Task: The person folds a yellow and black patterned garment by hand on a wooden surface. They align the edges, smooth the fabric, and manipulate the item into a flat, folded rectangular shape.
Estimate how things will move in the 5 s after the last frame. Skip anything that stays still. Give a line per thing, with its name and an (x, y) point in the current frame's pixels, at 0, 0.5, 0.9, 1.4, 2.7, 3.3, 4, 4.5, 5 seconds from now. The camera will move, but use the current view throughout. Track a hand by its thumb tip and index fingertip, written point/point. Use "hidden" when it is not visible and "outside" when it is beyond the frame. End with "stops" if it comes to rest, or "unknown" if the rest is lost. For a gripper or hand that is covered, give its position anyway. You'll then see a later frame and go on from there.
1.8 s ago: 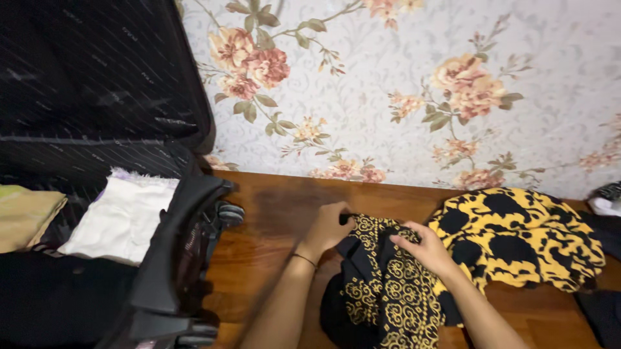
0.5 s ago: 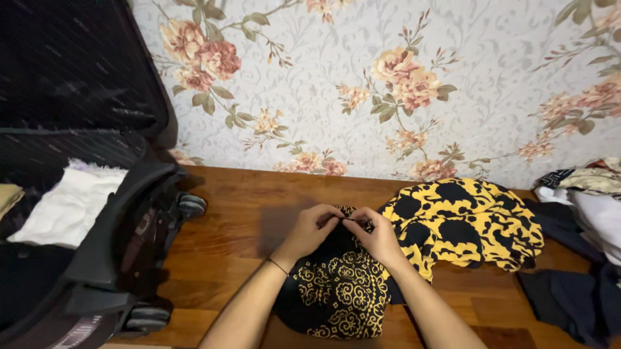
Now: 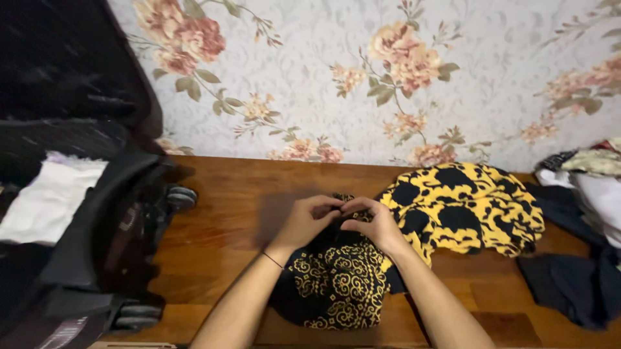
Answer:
yellow and black patterned garment: (415, 229) (412, 227) (412, 228) (415, 228) (422, 228) (396, 248) (391, 248) stops
left hand: (336, 214)/(341, 205) (338, 211)/(341, 208) (338, 220)/(335, 214) (336, 221)/(336, 216) (309, 186)/(306, 183) (318, 194)/(315, 190) (318, 210)/(330, 203) (320, 215)/(321, 209) (321, 221)/(344, 208)
right hand: (343, 225)/(346, 211) (348, 217)/(352, 212) (346, 226)/(346, 220) (350, 229)/(349, 227) (360, 216)/(359, 212) (380, 198)/(380, 199) (376, 197)/(377, 193) stops

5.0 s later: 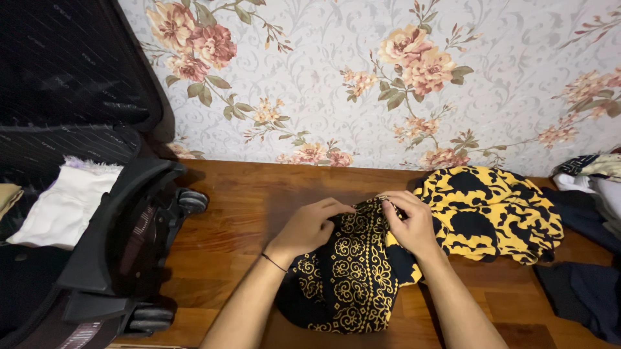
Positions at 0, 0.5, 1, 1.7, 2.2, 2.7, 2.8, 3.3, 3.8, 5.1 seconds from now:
yellow and black patterned garment: (400, 256) (395, 255) (381, 235) (384, 209) (384, 207) (377, 203) (375, 190) (374, 195) (364, 224) (348, 246)
left hand: (329, 224)/(353, 211) (295, 188)/(299, 183) (245, 169)/(247, 167) (243, 171)/(246, 169) (250, 174)/(257, 164) (226, 166)/(228, 153) (221, 166)/(222, 154) (219, 164)/(223, 156) (180, 109)/(187, 107) (231, 170)/(236, 169)
right hand: (386, 202)/(385, 197) (373, 215)/(375, 214) (380, 213)/(383, 211) (399, 200)/(398, 192) (402, 195)/(417, 169) (391, 196)/(394, 188) (354, 223)/(363, 202) (386, 198)/(382, 188) (331, 249)/(331, 245) (329, 212)/(342, 191)

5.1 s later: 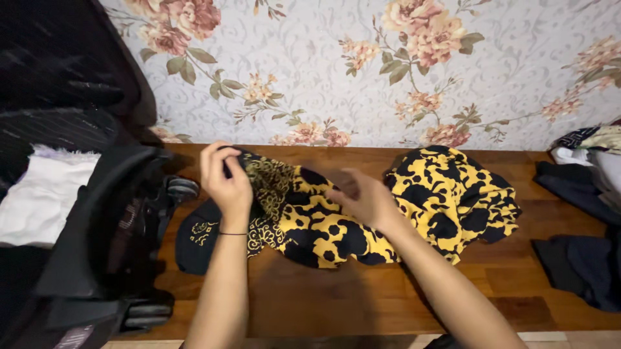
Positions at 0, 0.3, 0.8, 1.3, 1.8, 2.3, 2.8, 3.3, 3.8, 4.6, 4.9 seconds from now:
yellow and black patterned garment: (354, 233) (351, 221) (362, 232) (369, 216) (369, 215) (374, 203) (367, 212) (375, 201) (373, 212) (378, 211) (372, 211)
left hand: (227, 154)/(233, 153) (233, 156)/(241, 153) (211, 154)/(215, 153) (217, 151)/(221, 146) (219, 150)/(223, 146) (221, 146)/(216, 134) (224, 147)/(222, 139) (211, 147)/(210, 140) (278, 163)/(286, 155) (357, 212)/(352, 208) (333, 184)/(330, 182)
right hand: (332, 197)/(345, 175) (367, 172)/(366, 175) (360, 234)/(360, 229) (373, 208)/(370, 203) (375, 203)/(375, 200) (397, 184)/(396, 182) (378, 207)/(373, 205) (408, 181)/(404, 183) (390, 194)/(384, 192) (374, 212)/(377, 209) (366, 231)/(375, 226)

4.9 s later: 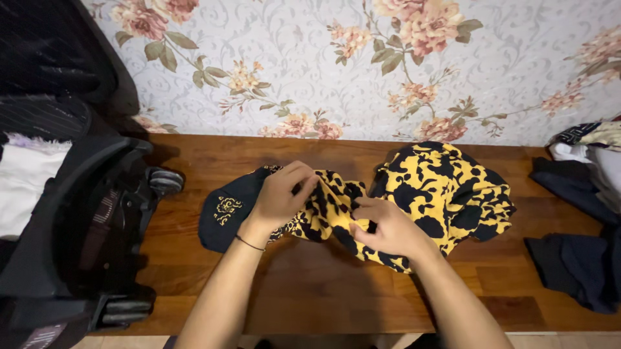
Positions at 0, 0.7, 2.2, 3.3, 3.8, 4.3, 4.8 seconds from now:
yellow and black patterned garment: (357, 206) (360, 206) (362, 175) (361, 175) (362, 193) stops
left hand: (316, 178)/(313, 176) (350, 205)/(350, 178) (307, 178)/(304, 177) (271, 148)/(271, 143) (267, 146)/(255, 149) (267, 148)/(255, 154) (273, 152)/(257, 158)
right hand: (351, 226)/(361, 221) (363, 212)/(362, 209) (370, 191)/(378, 187) (404, 155)/(404, 158) (378, 181)/(377, 175) (396, 177)/(399, 178) (410, 167)/(410, 169)

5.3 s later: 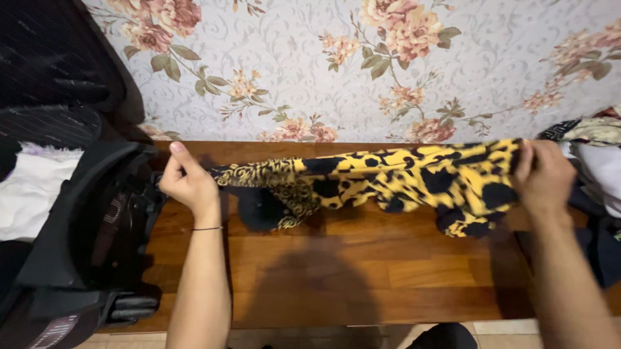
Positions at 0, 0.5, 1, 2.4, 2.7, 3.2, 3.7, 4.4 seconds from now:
yellow and black patterned garment: (378, 179) (399, 199) (423, 200) (436, 192) (436, 191) (436, 192) (430, 191) (371, 189)
left hand: (175, 143)/(194, 166) (213, 144)/(213, 160) (296, 184)/(295, 173) (322, 189)/(323, 179) (323, 190)/(324, 182) (327, 193)/(322, 187) (293, 161)/(287, 159) (195, 144)/(196, 147)
right hand: (528, 148)/(526, 151) (569, 182)/(568, 184) (525, 153)/(541, 144) (333, 193)/(338, 180) (332, 195)/(337, 182) (335, 194)/(338, 187) (337, 191)/(348, 189) (374, 172)/(376, 165)

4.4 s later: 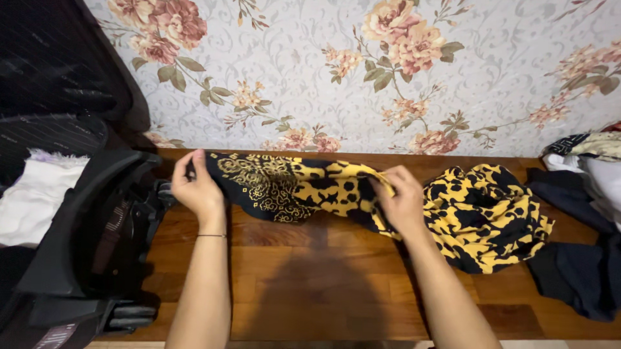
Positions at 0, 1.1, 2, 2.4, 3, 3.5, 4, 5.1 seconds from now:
yellow and black patterned garment: (374, 199) (380, 194) (379, 196) (379, 194) (378, 199) (379, 194) (379, 193) (401, 206)
left hand: (198, 152)/(199, 154) (216, 150)/(221, 147) (212, 151)/(212, 147) (214, 151)/(212, 148) (192, 148)/(192, 151) (196, 148)/(199, 152) (195, 149)/(202, 153) (332, 199)/(336, 184)
right hand: (376, 181)/(378, 175) (388, 172)/(395, 166) (381, 173)/(386, 169) (385, 170)/(390, 167) (374, 181)/(378, 178) (385, 170)/(391, 167) (388, 167)/(392, 163) (338, 201)/(339, 193)

